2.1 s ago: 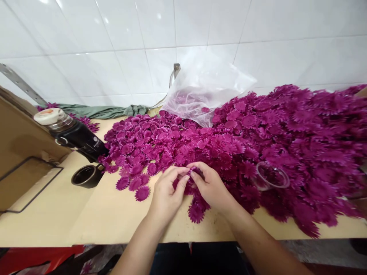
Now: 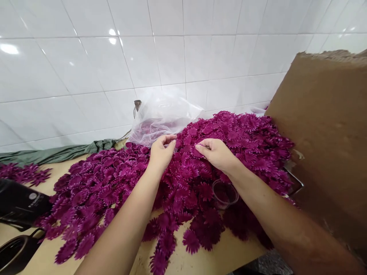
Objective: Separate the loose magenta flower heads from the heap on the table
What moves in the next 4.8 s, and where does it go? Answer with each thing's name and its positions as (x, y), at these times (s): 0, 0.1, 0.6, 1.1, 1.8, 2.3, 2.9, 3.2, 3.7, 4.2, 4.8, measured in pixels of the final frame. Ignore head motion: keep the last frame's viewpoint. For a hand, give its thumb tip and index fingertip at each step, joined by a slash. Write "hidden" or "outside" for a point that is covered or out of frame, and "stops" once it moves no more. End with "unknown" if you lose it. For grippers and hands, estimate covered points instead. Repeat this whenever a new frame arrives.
stack of magenta flower heads: (199, 148) (195, 143) (190, 147) (181, 148) (190, 154) (183, 167) (172, 183) (180, 178) (177, 183) (169, 183) (174, 184)
left hand: (177, 141)/(178, 138) (183, 142)/(183, 140) (173, 141)/(173, 141) (179, 150)/(179, 149) (168, 159)/(168, 149) (165, 162)/(166, 156) (158, 167)/(160, 171) (162, 184)/(168, 169) (158, 176)/(157, 171) (166, 181)/(166, 180) (155, 187)/(156, 176)
right hand: (191, 145)/(201, 153) (189, 141)/(203, 151) (184, 148)/(186, 150) (177, 152)/(181, 152) (185, 153)/(199, 160) (179, 169)/(179, 172) (165, 185)/(169, 186) (174, 174)/(189, 185) (171, 183)/(179, 191) (164, 188)/(168, 191) (168, 184)/(177, 193)

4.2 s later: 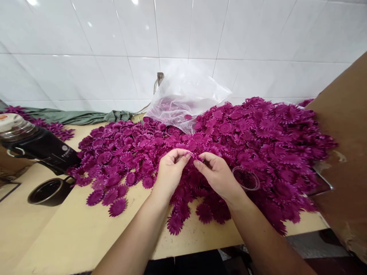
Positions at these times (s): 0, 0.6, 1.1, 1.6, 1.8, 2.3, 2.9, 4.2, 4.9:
stack of magenta flower heads: (195, 158) (199, 160) (192, 168) (190, 166) (187, 166) (198, 168) (189, 175) (180, 187) (183, 178)
left hand: (192, 156)/(191, 156) (179, 160)/(181, 150) (166, 148)/(164, 153) (192, 171)/(194, 165) (184, 164)/(185, 165) (174, 162)/(175, 153) (159, 155)/(158, 154) (158, 161)/(159, 162) (181, 183)/(184, 169)
right hand: (191, 162)/(193, 165) (193, 159)/(201, 169) (189, 170)/(190, 173) (190, 161)/(198, 175) (186, 171)/(186, 173) (194, 166)/(201, 177) (190, 175)/(189, 178) (182, 187)/(180, 186) (183, 178)/(184, 179)

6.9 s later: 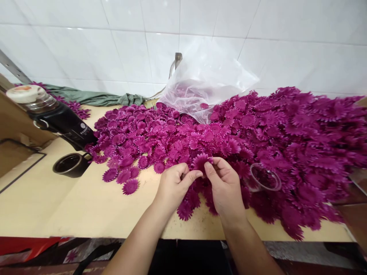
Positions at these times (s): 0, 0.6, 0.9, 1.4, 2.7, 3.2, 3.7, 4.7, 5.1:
stack of magenta flower heads: (202, 163) (271, 149) (200, 172) (192, 169) (175, 172) (184, 168) (185, 174) (185, 177) (180, 182)
left hand: (201, 170)/(183, 182) (190, 175)/(181, 185) (183, 170)/(187, 164) (193, 176)/(192, 173) (185, 170)/(183, 170) (187, 168)/(185, 181) (192, 174)/(187, 180) (188, 173)/(183, 186) (184, 181)/(185, 186)
right hand: (205, 161)/(204, 163) (253, 152)/(252, 154) (199, 171)/(197, 174) (190, 170)/(201, 183) (183, 178)/(180, 167) (187, 168)/(187, 170) (198, 154)/(197, 159) (191, 170)/(189, 173) (220, 136)/(219, 138)

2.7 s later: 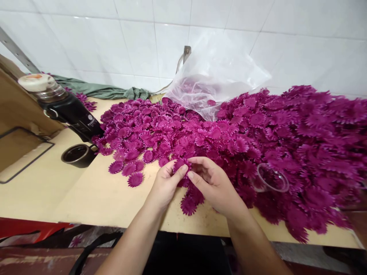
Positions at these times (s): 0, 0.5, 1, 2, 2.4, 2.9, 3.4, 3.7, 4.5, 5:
stack of magenta flower heads: (182, 167) (191, 164) (191, 170) (191, 173) (187, 177) (183, 171) (187, 181) (184, 172) (180, 180) (182, 169)
left hand: (192, 166)/(190, 166) (195, 164)/(191, 177) (200, 171)/(194, 176) (195, 169)/(189, 182) (192, 176)/(192, 182) (189, 169)/(185, 181) (192, 179)/(190, 182) (190, 169)/(184, 181) (187, 176)/(182, 184) (184, 165)/(181, 179)
right hand: (189, 174)/(186, 163) (194, 164)/(193, 166) (206, 150)/(204, 156) (198, 166)/(195, 169) (229, 133)/(228, 136) (186, 177)/(185, 176) (231, 130)/(232, 127) (186, 174)/(185, 164) (229, 136)/(227, 136) (187, 171)/(184, 172)

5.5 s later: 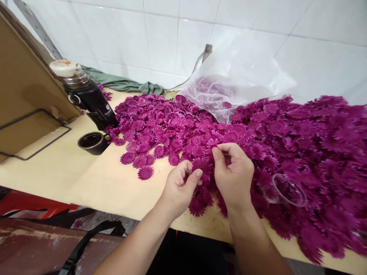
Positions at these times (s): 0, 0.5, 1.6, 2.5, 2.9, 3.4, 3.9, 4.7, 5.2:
stack of magenta flower heads: (201, 168) (195, 168) (204, 169) (212, 194) hidden hidden hidden hidden hidden
magenta flower head: hidden hidden hidden hidden hidden (187, 174) (217, 159) (196, 175) (192, 175)
left hand: (206, 170)/(195, 179) (201, 165)/(184, 180) (201, 171)/(203, 166) (176, 153)/(173, 162) (180, 163)/(180, 162) (186, 162)/(181, 159) (156, 166)/(154, 166) (194, 167)/(190, 175) (187, 165)/(183, 170)
right hand: (218, 147)/(217, 152) (204, 168)/(203, 164) (206, 173)/(204, 169) (209, 184)/(222, 206) (234, 152)/(243, 135) (182, 186)/(189, 164) (215, 160)/(208, 168) (197, 171)/(199, 181) (193, 179)/(205, 195)

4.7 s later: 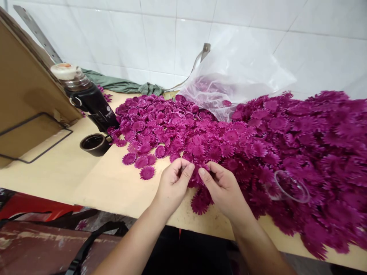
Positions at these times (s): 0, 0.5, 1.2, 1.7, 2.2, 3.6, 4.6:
magenta flower head: (130, 159) (130, 159) (130, 159) (114, 157) (123, 147) (178, 162) (180, 160)
left hand: (195, 165)/(191, 174) (188, 164)/(185, 168) (123, 154)/(118, 148) (120, 154)/(120, 150) (125, 146)/(132, 143) (183, 163)/(183, 170) (178, 157)/(176, 166)
right hand: (199, 169)/(201, 179) (195, 177)/(207, 192) (237, 159)/(232, 156) (204, 184)/(198, 181) (192, 185)/(186, 184) (185, 161)/(178, 159) (179, 167)/(180, 153)

